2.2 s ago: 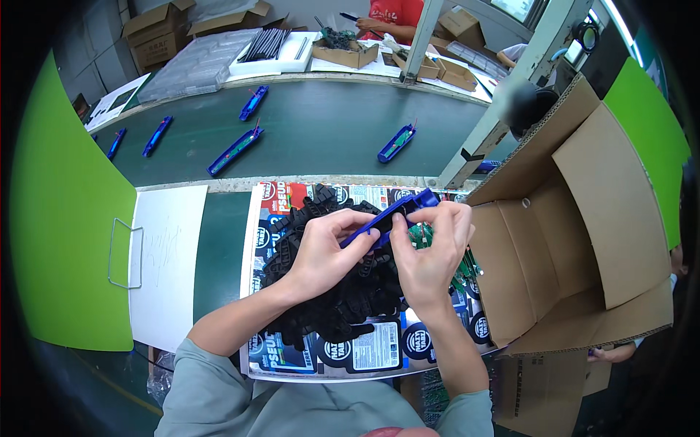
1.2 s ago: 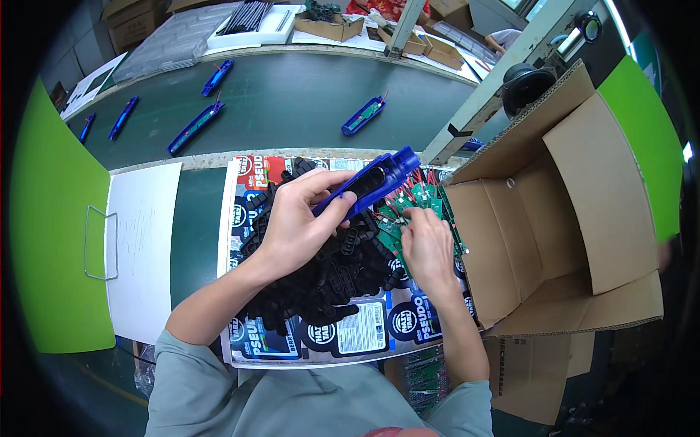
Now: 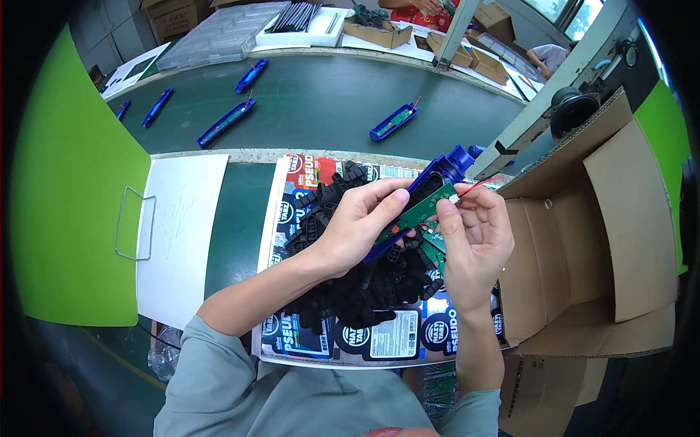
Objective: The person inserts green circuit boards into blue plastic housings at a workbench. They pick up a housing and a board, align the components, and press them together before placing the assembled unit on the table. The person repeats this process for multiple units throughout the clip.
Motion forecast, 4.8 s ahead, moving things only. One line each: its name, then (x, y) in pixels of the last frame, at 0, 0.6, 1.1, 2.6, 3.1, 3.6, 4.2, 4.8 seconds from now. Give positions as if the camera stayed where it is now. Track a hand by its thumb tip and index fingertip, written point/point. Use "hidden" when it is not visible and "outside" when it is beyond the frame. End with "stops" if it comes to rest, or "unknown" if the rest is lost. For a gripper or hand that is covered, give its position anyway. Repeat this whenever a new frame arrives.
blue plastic housing: (420, 202) (422, 209) (429, 205) (398, 111) (458, 114) (485, 129) (455, 124) (455, 124)
blue plastic housing: (477, 152) (477, 152) (477, 152) (477, 152) (477, 152) (477, 152) (477, 152) (429, 131)
green circuit board with red wires: (421, 212) (426, 202) (427, 203) (402, 102) (459, 108) (486, 124) (456, 122) (456, 122)
black rubber button pad: hidden hidden hidden (384, 236) (393, 242) (392, 246) (390, 250) (411, 228)
left hand: (405, 191)/(421, 184) (410, 207)/(420, 190) (411, 218)/(419, 191) (396, 110)/(395, 101) (453, 115)/(451, 108) (478, 132)/(476, 127) (462, 131)/(452, 122) (423, 130)/(419, 128)
right hand: (442, 205)/(454, 186) (434, 200)/(456, 180) (430, 197)/(451, 178) (389, 244)/(390, 231) (387, 245)/(393, 235) (371, 268)/(382, 247) (379, 252)/(386, 237) (404, 228)/(411, 216)

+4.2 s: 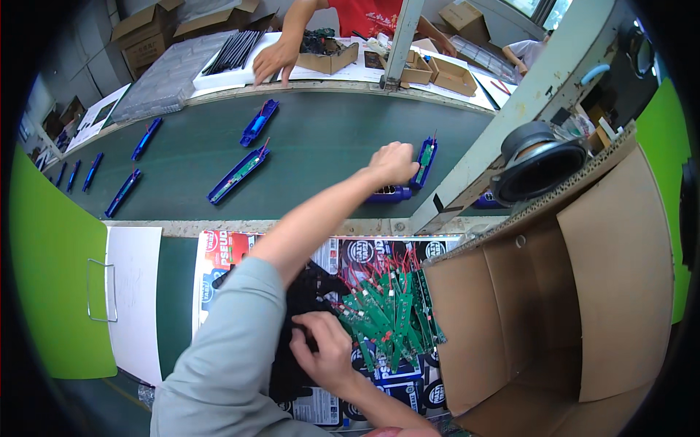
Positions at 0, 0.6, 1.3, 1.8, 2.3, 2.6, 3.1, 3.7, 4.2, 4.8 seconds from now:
blue plastic housing: (383, 194) (339, 194) (341, 297) (322, 304) (303, 280) (302, 284) (305, 290) (311, 300) (312, 304) (310, 314)
green circuit board with red wires: hidden hidden hidden hidden hidden (373, 327) (331, 318) (307, 328) (304, 326) (307, 315)
black rubber button pad: (305, 331) (327, 308) (337, 304) (319, 303) (301, 278) (309, 277) (314, 276) (319, 286) (322, 289) hidden
left hand: (416, 167)/(406, 156) (335, 195)/(339, 187) (322, 311)/(333, 291) (298, 314)/(310, 285) (288, 292)/(299, 262) (298, 296)/(312, 266) (292, 287)/(314, 263) (298, 300)/(321, 270) (300, 303)/(322, 272) (302, 309)/(324, 278)
right hand: (295, 331)/(298, 319) (319, 309)/(326, 295) (350, 305)/(363, 302) (378, 307)/(400, 273) (383, 302)/(384, 298) (394, 313)/(411, 281) (376, 303)/(392, 283) (344, 315)/(361, 297) (343, 312)/(356, 292) (335, 302)/(351, 287)

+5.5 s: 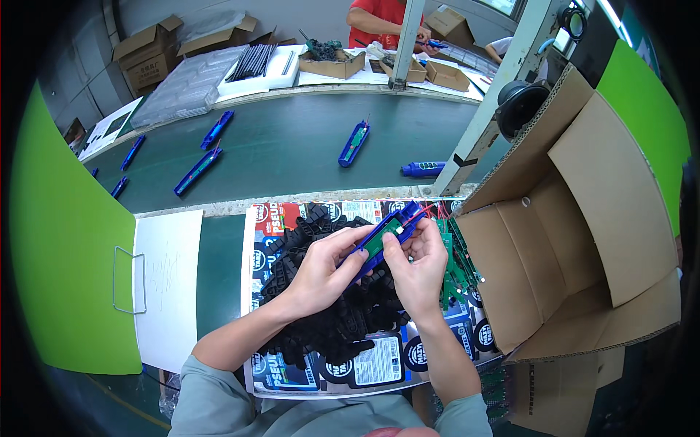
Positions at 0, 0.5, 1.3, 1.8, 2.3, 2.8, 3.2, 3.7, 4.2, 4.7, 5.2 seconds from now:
blue plastic housing: (385, 237) (348, 209) (316, 180) (400, 136) (446, 146) (419, 146) stops
blue plastic housing: (427, 169) (427, 169) (427, 169) (427, 169) (427, 169) (427, 169) (402, 153) (392, 196) (333, 249) (297, 228) (328, 224)
green circuit board with red wires: (382, 237) (348, 204) (315, 174) (402, 128) (445, 141) (420, 144) stops
black rubber button pad: hidden hidden hidden hidden hidden hidden (361, 275) (383, 249) (400, 243) (393, 245) (401, 220)
left hand: (366, 254)/(376, 228) (336, 219)/(343, 190) (311, 179)/(314, 158) (396, 136)/(395, 129) (442, 144)/(436, 142) (432, 147)/(422, 139) (376, 180)/(375, 161) (340, 201)/(350, 197) (347, 233)/(356, 203) (354, 207)/(364, 190) (371, 243)/(380, 202)
right hand: (384, 236)/(399, 224) (381, 242)/(381, 236) (356, 273)/(350, 263) (355, 281)/(351, 270) (346, 305)/(352, 290) (352, 287)/(352, 272) (355, 276)/(354, 266) (385, 253)/(382, 243) (403, 242)/(400, 231) (396, 247)/(394, 236) (416, 221)/(419, 204)

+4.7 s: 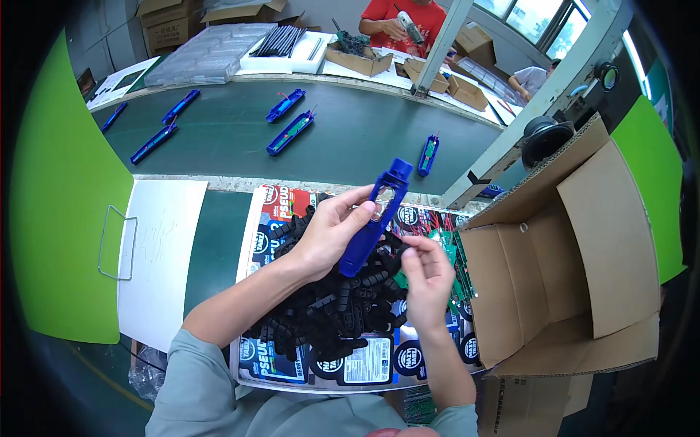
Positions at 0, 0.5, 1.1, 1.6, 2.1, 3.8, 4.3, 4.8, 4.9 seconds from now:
blue plastic housing: (375, 216) (390, 219) (397, 227) (391, 217) (395, 222) (375, 225) (385, 226) stops
green circuit board with red wires: hidden hidden hidden (445, 276) (449, 279) (426, 267) (402, 251) (394, 247) (394, 247)
black rubber button pad: (402, 248) (418, 225) (401, 230) (390, 216) (391, 223) (391, 217) (401, 219) stops
left hand: (372, 205)/(382, 190) (383, 243)/(397, 204) (383, 238)/(394, 217) (377, 227)/(390, 202) (377, 233)/(389, 210) (387, 227)/(397, 209) (384, 221)/(402, 200) (387, 225)/(403, 204) (387, 226)/(404, 205)
right hand: (405, 251)/(405, 239) (432, 229)/(439, 213) (415, 229)/(454, 205) (452, 233)/(463, 221) (456, 253)/(460, 247) (459, 240)/(468, 224) (432, 242)/(448, 221) (419, 241)/(430, 221) (419, 240)/(429, 221)

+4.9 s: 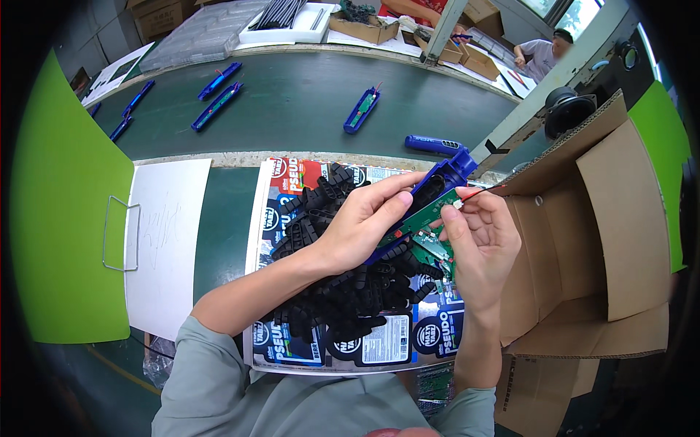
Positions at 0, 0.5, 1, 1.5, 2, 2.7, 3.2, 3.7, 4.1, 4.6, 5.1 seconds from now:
blue plastic housing: (422, 202) (421, 207) (420, 208) (419, 203) (420, 206) (421, 213) (434, 202) (355, 129) (400, 107) (451, 129) (462, 127)
green circuit board with red wires: (420, 220) (414, 220) (415, 224) (416, 218) (413, 223) (421, 212) (429, 200) (349, 122) (400, 97) (453, 122) (463, 124)
left hand: (411, 197)/(426, 174) (408, 197)/(425, 176) (408, 194)/(425, 177) (407, 192)/(425, 173) (408, 195)/(423, 175) (407, 196)/(424, 180) (413, 215)/(422, 180) (337, 123)/(339, 95) (382, 107)/(382, 94) (439, 129)/(436, 119) (446, 130)/(443, 124)
right hand: (445, 212)/(456, 192) (440, 209)/(447, 191) (441, 206)/(451, 190) (444, 207)/(456, 194) (442, 212)/(450, 196) (435, 203)/(449, 182) (428, 195)/(454, 168) (383, 232)/(383, 217) (383, 234)/(384, 218) (371, 248)/(376, 228) (370, 254)/(379, 237)

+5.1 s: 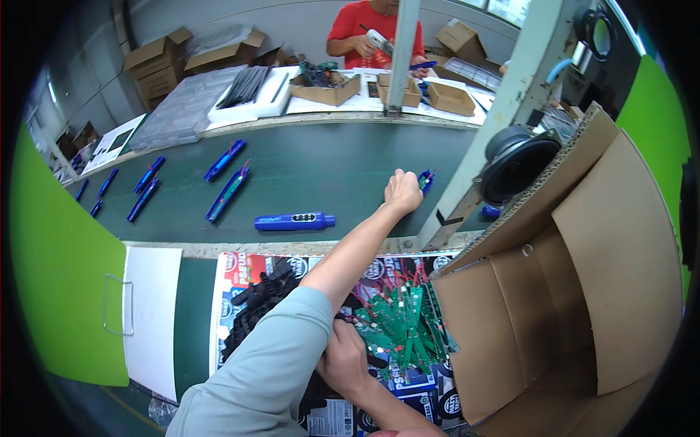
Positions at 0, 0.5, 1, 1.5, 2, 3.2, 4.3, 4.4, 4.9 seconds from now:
blue plastic housing: (420, 188) (387, 203) stops
blue plastic housing: (294, 222) (294, 222) (299, 247) (331, 322) (329, 328) (312, 297) (303, 310) stops
green circuit board with red wires: (422, 184) (389, 200) stops
green circuit board with red wires: hidden hidden hidden hidden hidden (395, 311) (316, 320) stops
black rubber button pad: hidden (325, 323) (350, 305) (343, 309) (339, 321) (326, 282) (331, 284) stops
left hand: (413, 189)/(411, 182) (306, 217)/(305, 196) (298, 239)/(307, 227) (323, 315)/(336, 302) (315, 321)/(322, 309) (317, 301)/(328, 275) (307, 296)/(334, 277) stops
right hand: (313, 343)/(318, 328) (322, 327)/(323, 314) (359, 306)/(364, 294) (356, 309)/(363, 300) (351, 311)/(397, 280) (412, 298)/(426, 276) (341, 316)/(356, 294) (340, 314)/(355, 293) (337, 310)/(345, 288)

